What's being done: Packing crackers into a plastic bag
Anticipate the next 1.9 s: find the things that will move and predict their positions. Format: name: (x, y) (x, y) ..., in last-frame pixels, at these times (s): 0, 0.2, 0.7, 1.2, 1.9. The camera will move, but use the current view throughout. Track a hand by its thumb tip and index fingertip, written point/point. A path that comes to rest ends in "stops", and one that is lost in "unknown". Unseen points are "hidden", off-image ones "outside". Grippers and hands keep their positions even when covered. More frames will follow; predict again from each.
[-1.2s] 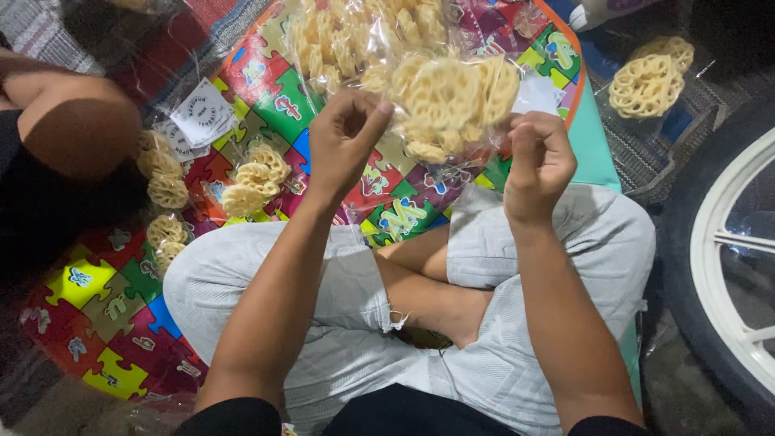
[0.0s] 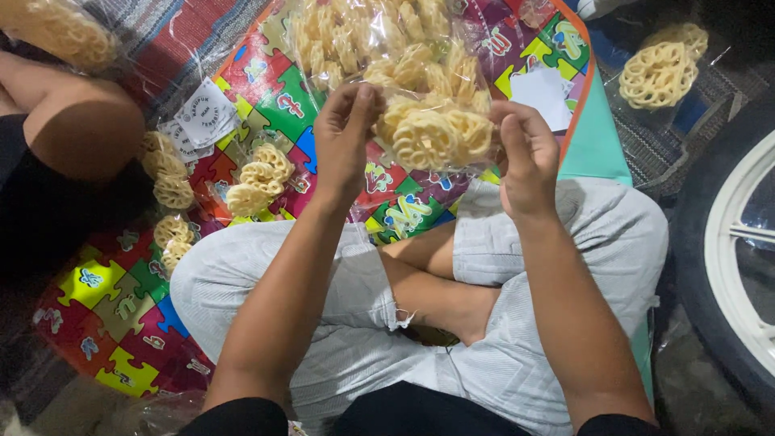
small clear plastic bag of crackers: (432, 131) (426, 123) (425, 137) (423, 155) (452, 183)
left hand: (369, 91)/(381, 98) (355, 86)/(366, 93) (398, 111)/(398, 83) (426, 125)/(428, 121) (418, 196)/(422, 152)
right hand: (508, 118)/(495, 111) (481, 130)/(485, 112) (467, 142)/(465, 140) (445, 161)/(447, 146) (567, 159)/(495, 155)

